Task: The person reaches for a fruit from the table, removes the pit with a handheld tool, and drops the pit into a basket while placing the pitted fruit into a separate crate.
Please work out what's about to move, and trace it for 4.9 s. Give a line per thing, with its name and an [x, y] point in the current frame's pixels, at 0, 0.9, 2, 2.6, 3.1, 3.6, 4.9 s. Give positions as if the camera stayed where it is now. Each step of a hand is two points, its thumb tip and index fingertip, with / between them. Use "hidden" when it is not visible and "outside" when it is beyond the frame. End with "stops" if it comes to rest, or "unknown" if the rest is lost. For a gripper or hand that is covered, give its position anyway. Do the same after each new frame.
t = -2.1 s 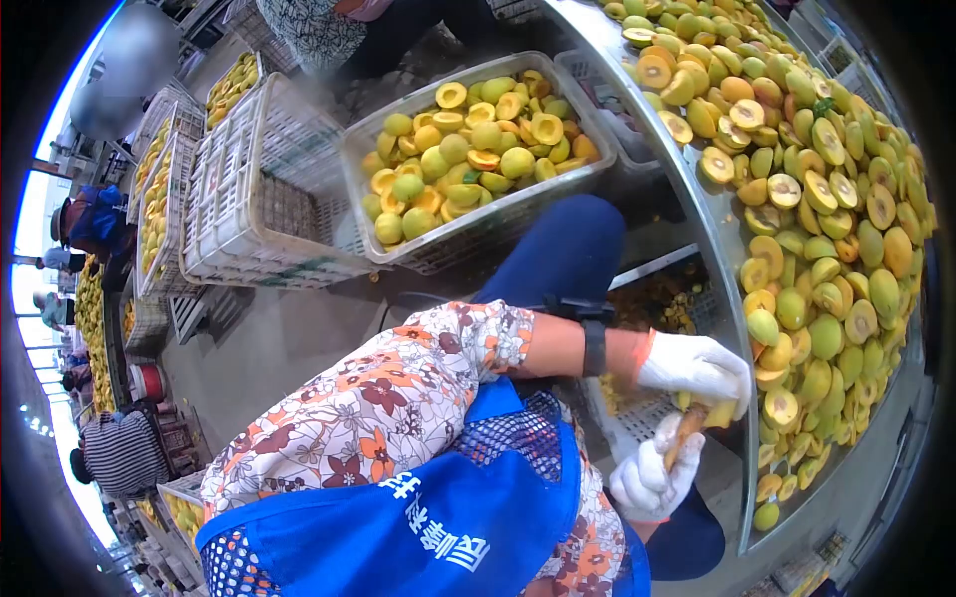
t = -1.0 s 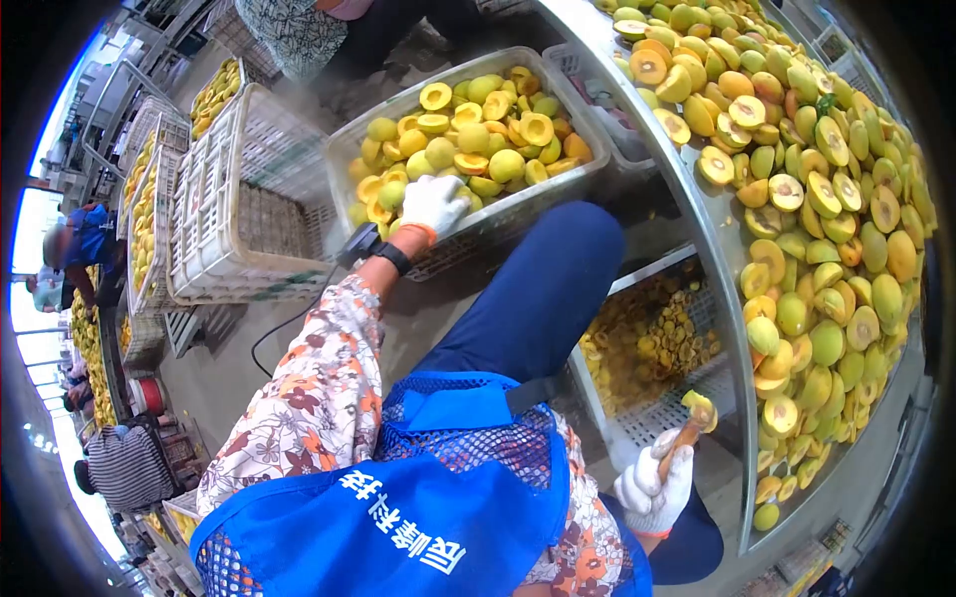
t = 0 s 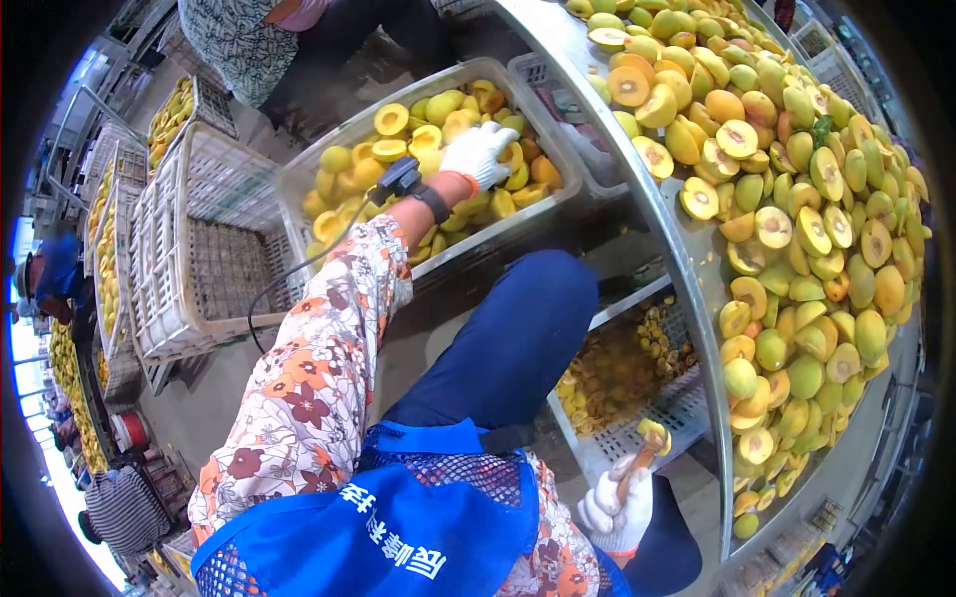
wooden-handled pitting tool: [639, 460] [671, 476] [683, 505] [682, 503] [658, 500] stops
yellow-green peach half: hidden hidden [756, 397] [694, 471] [689, 477] [681, 475] [519, 271]
left hand: [508, 162]/[508, 135] [566, 126]/[570, 108] [750, 405]/[769, 389] [730, 443]/[706, 456] [721, 465]/[693, 459] [700, 476]/[694, 471] [512, 248]/[521, 236]
right hand: [644, 470]/[622, 474] [662, 487]/[648, 488] [668, 518]/[658, 519] [654, 515]/[669, 505] [632, 516]/[641, 503] [654, 504]/[645, 495] [667, 504]/[640, 506]

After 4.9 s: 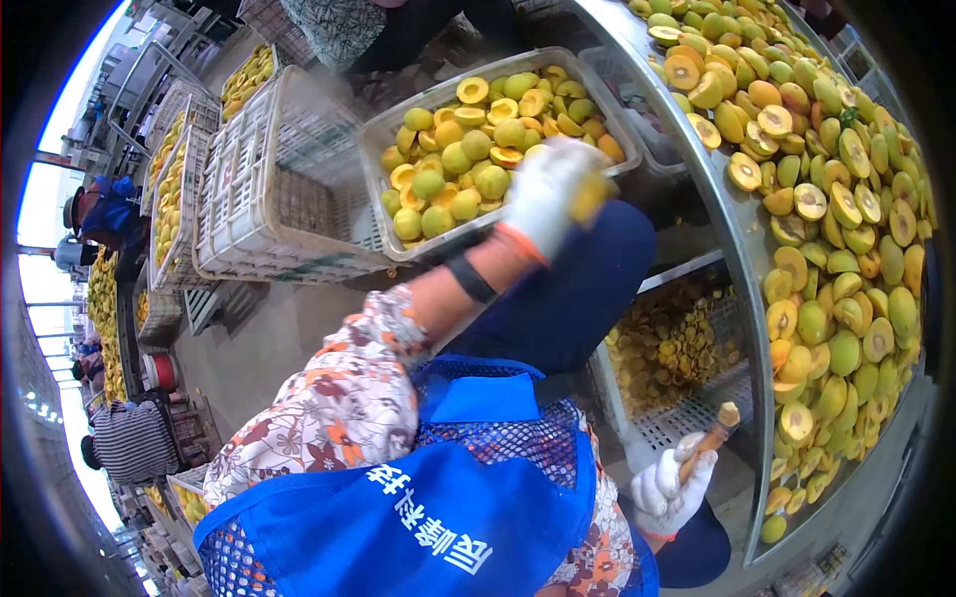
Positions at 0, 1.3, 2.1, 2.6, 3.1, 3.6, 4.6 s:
wooden-handled pitting tool: [710, 440] [715, 457] [724, 441] [722, 455] [719, 448] [712, 450] [698, 460]
orange-yellow peach half: hidden [805, 352] [760, 403] [750, 409] [749, 425] [742, 432] [732, 435]
left hand: [584, 173]/[592, 164] [795, 374]/[816, 358] [766, 402]/[781, 391] [763, 388]/[770, 386] [747, 419]/[764, 397] [737, 430]/[755, 414] [750, 431]/[744, 433]
right hand: [714, 453]/[688, 449] [702, 469]/[683, 463] [682, 454]/[701, 437] [693, 464]/[700, 452] [697, 453]/[708, 446] [692, 459]/[692, 444] [702, 465]/[680, 472]

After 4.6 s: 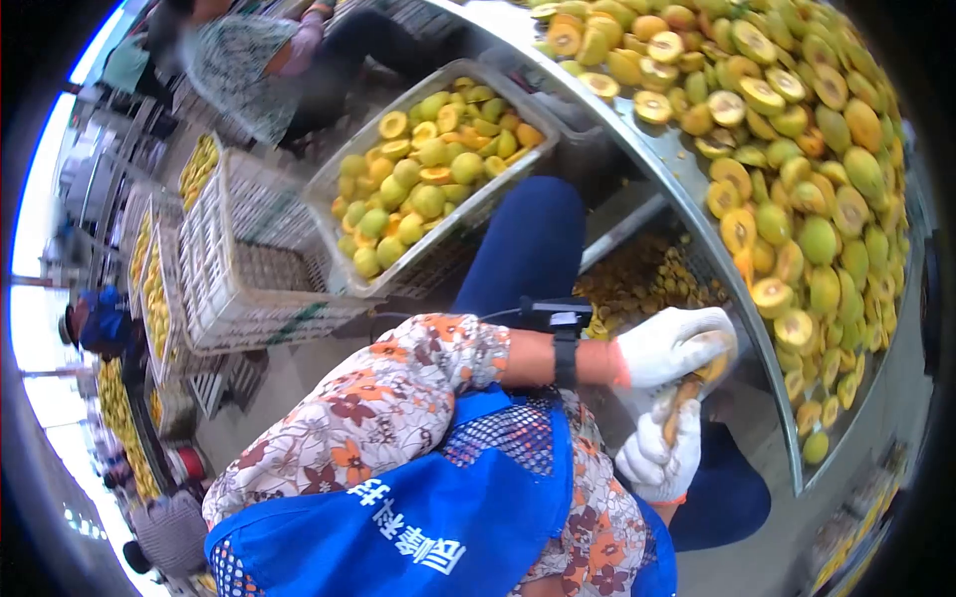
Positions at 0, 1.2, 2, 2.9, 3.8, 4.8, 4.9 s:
wooden-handled pitting tool: [684, 397] [688, 379] [685, 375] [687, 363] [680, 381] [660, 368] [663, 362]
orange-yellow peach half: [711, 360] [435, 158] hidden hidden hidden hidden hidden
yellow-green peach half: [723, 199] [723, 199] [725, 195] [692, 322] [688, 346] [689, 339] [690, 333]
left hand: [726, 348]/[726, 353] [420, 152]/[422, 141] [728, 202]/[727, 171] [716, 294]/[726, 306] [717, 334]/[722, 329] [706, 309]/[699, 345] [702, 291]/[704, 330]
right hand: [692, 401]/[667, 414] [706, 378]/[673, 382] [672, 390]/[663, 399] [659, 390]/[670, 363] [670, 389]/[659, 385] [682, 368]/[640, 380] [689, 368]/[641, 375]

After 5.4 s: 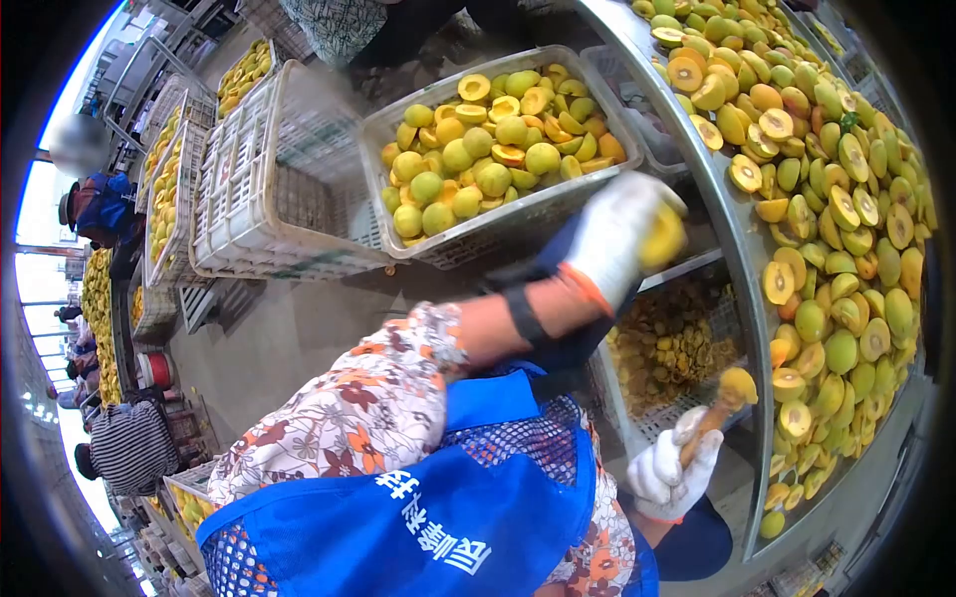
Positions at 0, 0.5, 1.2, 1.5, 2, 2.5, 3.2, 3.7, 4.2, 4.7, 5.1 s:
wooden-handled pitting tool: [711, 418] [710, 432] [727, 445] [727, 445] [740, 445] [730, 434] [719, 422] [729, 440] [715, 431] [706, 421] [683, 419]
orange-yellow peach half: [778, 281] [778, 281] [767, 332] [762, 273] [719, 362] [692, 382] [673, 389] [684, 359] [690, 363] [677, 373] [644, 360]
left hand: [648, 195]/[663, 210] [501, 169]/[493, 150] [798, 370]/[809, 361] [786, 307]/[796, 281] [768, 394]/[778, 381] [747, 420]/[752, 399] [719, 423]/[725, 411] [744, 355]/[742, 371] [748, 368]/[743, 382] [739, 386]/[737, 389] [693, 396]/[702, 390]
right hand: [718, 433]/[686, 435] [708, 439]/[688, 442] [719, 455]/[702, 457] [713, 456]/[701, 458] [729, 457]/[714, 455] [722, 446]/[715, 441] [712, 430]/[699, 434] [721, 455]/[710, 451] [699, 437]/[694, 430] [698, 430]/[689, 425] [672, 427]/[660, 430]

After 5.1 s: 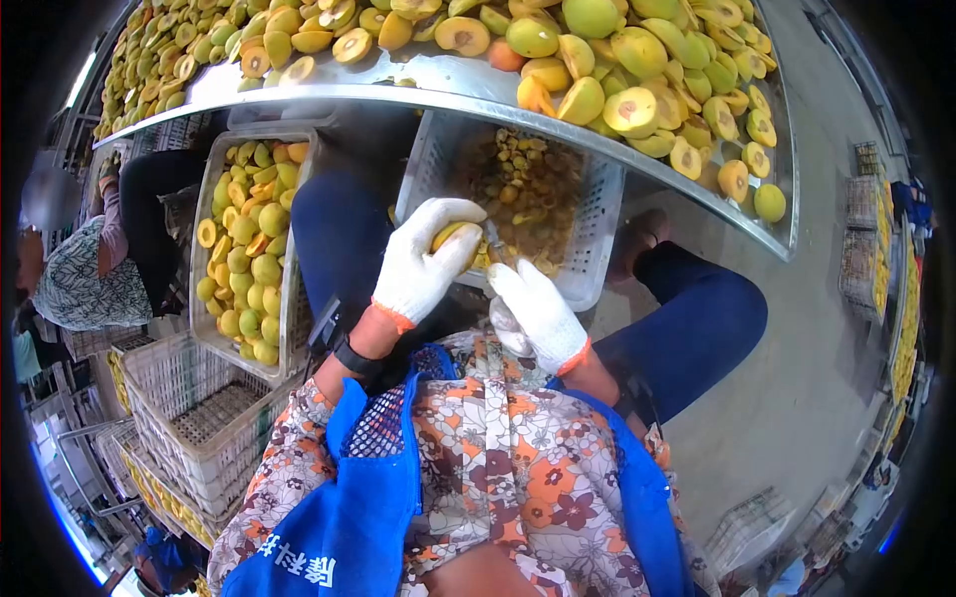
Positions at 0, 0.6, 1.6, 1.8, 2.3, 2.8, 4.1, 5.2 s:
wooden-handled pitting tool: [502, 255] [505, 258] [525, 257] [523, 247] [512, 267] [510, 271] [525, 259] [534, 264]
orange-yellow peach half: [459, 243] [483, 214] [489, 210] [477, 209] [490, 224] [486, 230] hidden hidden
left hand: [470, 235]/[478, 219] [455, 183]/[488, 183] [485, 192]/[486, 188] [471, 191]/[476, 182] [491, 204]/[489, 198] [490, 220]/[488, 206] [205, 269]/[194, 267] [478, 55]/[455, 29]
right hand: [495, 275]/[498, 286] [500, 300]/[485, 271] [499, 292]/[503, 257] [498, 264]/[509, 244] [497, 276]/[489, 276] [489, 281]/[488, 281] [527, 276]/[522, 299] [520, 283]/[525, 292]

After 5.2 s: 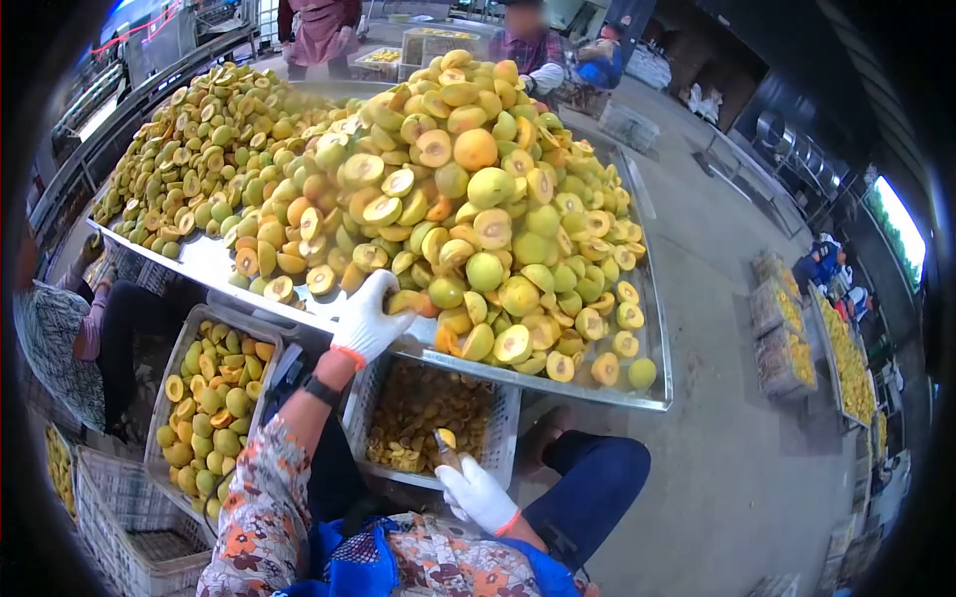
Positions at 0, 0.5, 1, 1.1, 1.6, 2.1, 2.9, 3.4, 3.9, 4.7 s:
wooden-handled pitting tool: [450, 458] [440, 447] [433, 445] [434, 444] [431, 455] [430, 446] [423, 458] [405, 462] [369, 464] [436, 451]
yellow peach half: [399, 301] [395, 409] [417, 417] [417, 418] [425, 421] [419, 413] [433, 426] [417, 431] [281, 412] hidden
left hand: [409, 314]/[396, 294] [397, 411]/[409, 391] [395, 373]/[428, 398] [399, 375]/[429, 402] [417, 394]/[427, 414] [416, 410]/[427, 400] [420, 405]/[430, 420] [400, 406]/[424, 422] [239, 388]/[273, 387] [450, 245]/[439, 226]
right hand: [440, 471]/[445, 478] [432, 466]/[430, 467] [427, 469]/[425, 457] [430, 470]/[425, 459] [420, 473]/[437, 455] [423, 471]/[423, 452] [422, 463]/[420, 477] [416, 459]/[402, 479] [380, 474]/[376, 493] [426, 464]/[435, 470]

